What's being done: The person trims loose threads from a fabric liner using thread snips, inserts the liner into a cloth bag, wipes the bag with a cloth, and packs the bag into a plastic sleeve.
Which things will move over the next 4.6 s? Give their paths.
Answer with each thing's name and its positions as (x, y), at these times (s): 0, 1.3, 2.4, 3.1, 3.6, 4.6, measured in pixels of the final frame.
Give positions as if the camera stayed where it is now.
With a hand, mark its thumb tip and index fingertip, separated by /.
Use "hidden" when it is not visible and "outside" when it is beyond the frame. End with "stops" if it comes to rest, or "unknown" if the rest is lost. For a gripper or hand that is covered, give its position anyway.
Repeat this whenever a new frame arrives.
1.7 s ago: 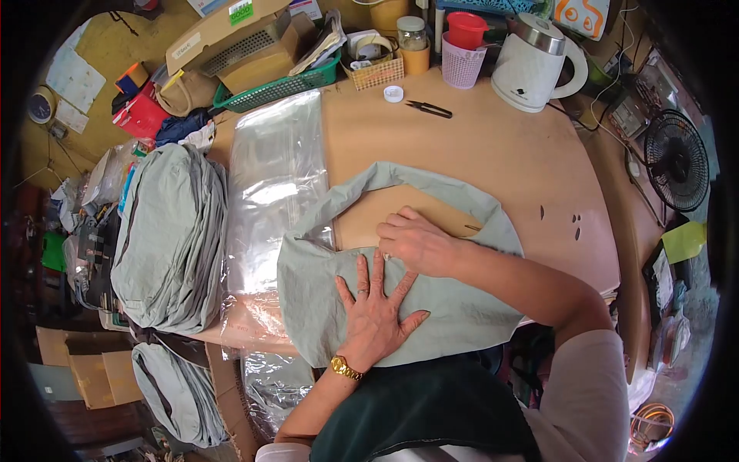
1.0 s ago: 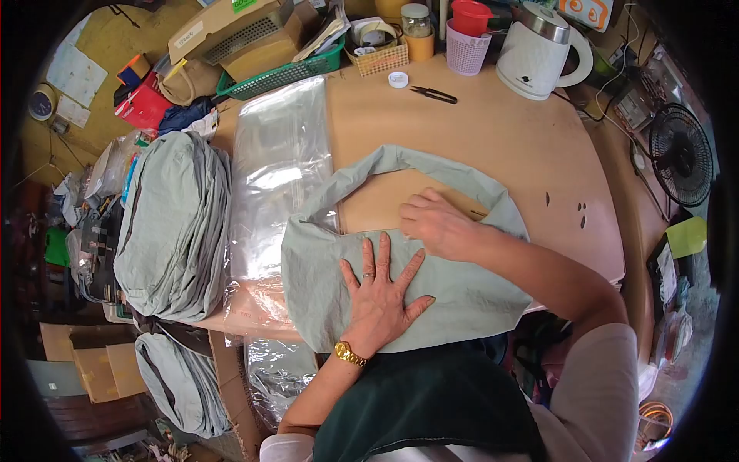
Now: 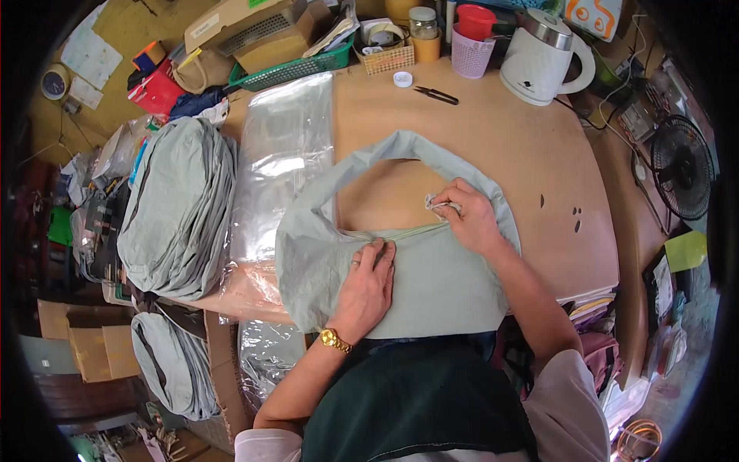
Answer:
grey-green cloth shoulder bag: (410, 277) (426, 269) (470, 233) (418, 252) (421, 245) (421, 245)
small white wiping cloth: (439, 204) (391, 89) stops
left hand: (388, 270)/(393, 243) (424, 276)/(408, 228) (348, 289)/(357, 269) (407, 295)/(403, 253) (266, 298)/(253, 273) (246, 320)/(244, 308)
right hand: (441, 210)/(440, 205) (433, 259)/(447, 213) (489, 262)/(496, 220) (451, 281)/(450, 235) (493, 238)/(495, 201) (261, 212)/(268, 215)

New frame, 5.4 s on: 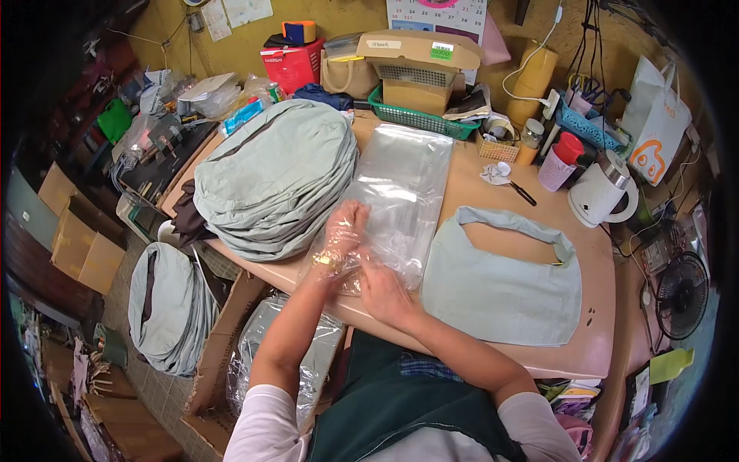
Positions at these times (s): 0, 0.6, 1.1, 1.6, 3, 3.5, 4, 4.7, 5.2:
clear plastic sleeve: (390, 208) (387, 202) (386, 216) (344, 271) (440, 344) (435, 341) (451, 340) stops
left hand: (368, 212)/(360, 214) (329, 224)/(331, 209) (345, 290)/(347, 275) (259, 328)/(277, 329) (470, 309)/(461, 311) (465, 293)/(466, 316) (443, 296)/(434, 313) (455, 309)/(451, 309) (457, 308)/(455, 304)
right hand: (357, 284)/(353, 266) (340, 241)/(357, 212) (341, 235)/(362, 202) (349, 258)/(358, 234) (474, 304)/(480, 313) (454, 299)/(469, 309) (484, 302)/(492, 314) (481, 299)/(489, 293) (479, 302)/(485, 303)

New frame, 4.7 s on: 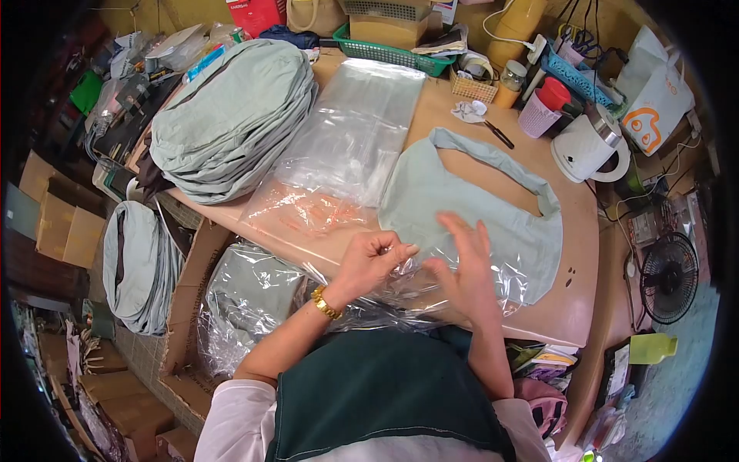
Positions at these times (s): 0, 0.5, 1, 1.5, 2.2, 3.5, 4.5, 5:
clear plastic sleeve: (410, 291) (405, 291) (407, 302) (399, 290) (382, 283) (450, 289) (401, 276) (442, 273)
left hand: (408, 250)/(405, 251) (408, 249)/(407, 244) (419, 274)/(409, 285) (361, 196)/(364, 215) (368, 186)/(361, 199) (360, 254)/(372, 249) (294, 177)/(316, 178) (347, 271)/(364, 262)
right hand: (437, 239)/(446, 233) (437, 244)/(444, 245) (442, 253)/(447, 255) (480, 287)/(478, 286) (475, 373)/(441, 344) (582, 265)/(563, 250) (493, 296)/(483, 297) (558, 250)/(541, 253)

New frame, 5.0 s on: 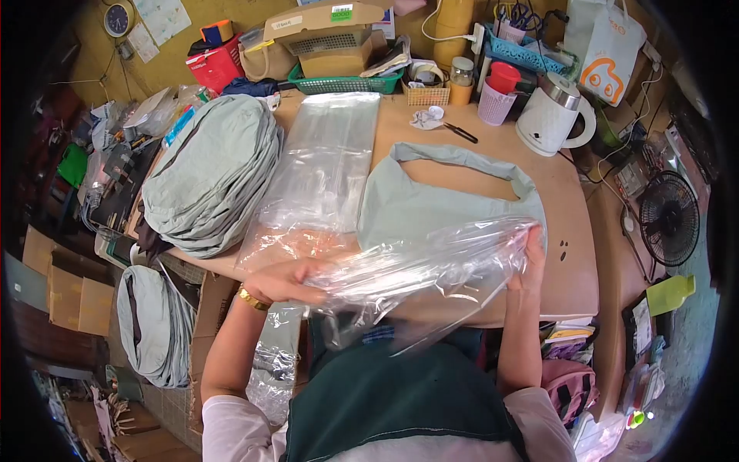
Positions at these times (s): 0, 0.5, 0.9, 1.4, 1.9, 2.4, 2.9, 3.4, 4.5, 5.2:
grey-green cloth shoulder bag: (450, 222) (450, 222) (450, 222) (450, 222) (450, 222) (467, 247) (492, 272) (423, 237) (432, 240) (416, 101)
clear plastic sleeve: (416, 277) (400, 274) (407, 275) (404, 308) (392, 111) (424, 159) (456, 196) (309, 193) (398, 170) (405, 109)
left hand: (326, 292)/(344, 282) (310, 272)/(316, 267) (306, 265)/(321, 256) (284, 323)/(303, 314) (412, 235)/(396, 215) (450, 255)/(427, 229) (458, 308)/(455, 257) (249, 218)/(251, 246) (360, 216)/(410, 171) (374, 254)/(421, 235)
right hand: (531, 228)/(515, 236) (520, 250)/(508, 238) (530, 233)/(513, 232) (537, 309)/(510, 284) (433, 233)/(442, 197) (483, 308)/(491, 271) (490, 237)/(483, 227) (419, 221)/(419, 213) (438, 188)/(433, 187) (446, 97)/(426, 85)

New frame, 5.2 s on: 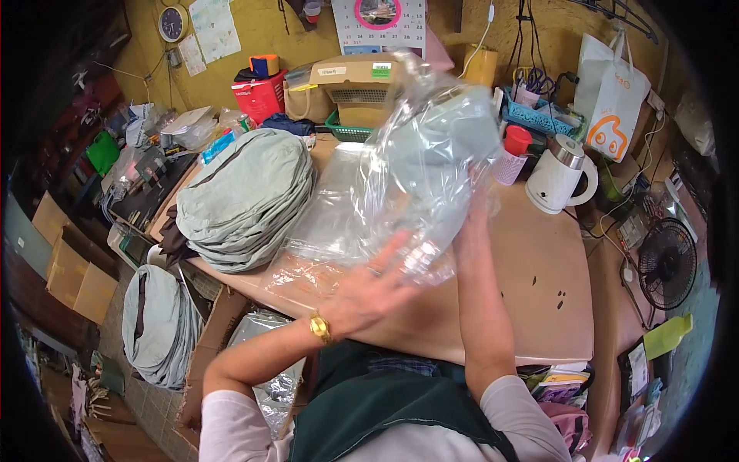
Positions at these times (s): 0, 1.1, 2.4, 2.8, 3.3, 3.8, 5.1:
grey-green cloth shoulder bag: (439, 162) (461, 261) (505, 269) (500, 264) (502, 279) (453, 306) (339, 264)
clear plastic sleeve: (430, 167) (464, 266) (509, 282) (501, 285) (500, 294) (472, 308) (377, 256)
left hand: (392, 284)/(433, 269) (462, 346)/(494, 302) (433, 302)/(418, 327) (448, 362)/(438, 369) (432, 357)/(435, 355) (392, 303)/(383, 279) (296, 311)/(297, 304)
right hand: (463, 160)/(448, 148) (442, 285)/(440, 271) (447, 278)/(450, 249) (437, 245)/(448, 219) (424, 271)/(431, 240) (458, 262)/(479, 239) (502, 292)/(500, 281)

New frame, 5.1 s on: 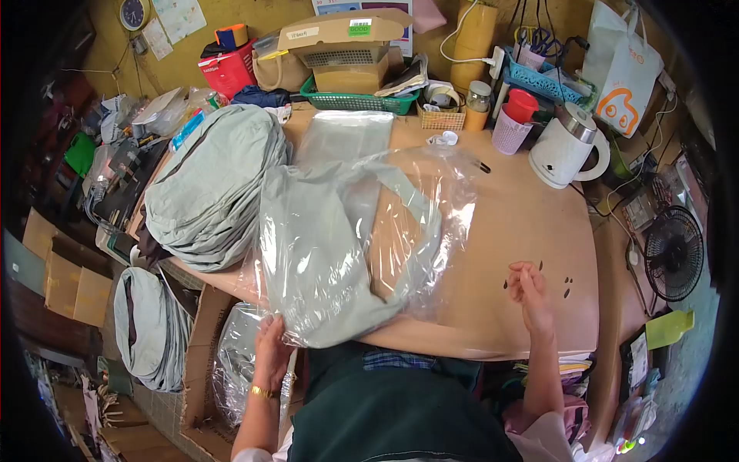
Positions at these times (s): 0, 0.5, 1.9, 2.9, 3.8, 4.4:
grey-green cloth shoulder bag: (321, 256) (355, 231) (384, 271) (361, 270) (364, 271) (312, 209)
clear plastic sleeve: (364, 245) (426, 180) (441, 271) (425, 273) (424, 271) (441, 190)
left hand: (276, 315)/(279, 305) (281, 293)/(284, 281) (406, 278)/(393, 238) (347, 194)/(342, 185) (352, 202)/(332, 171) (281, 245)/(285, 220)
right hand: (508, 285)/(505, 270) (554, 184)/(545, 188) (442, 225)/(460, 201) (540, 238)/(542, 242) (549, 257)/(551, 261) (584, 13)/(580, 13)

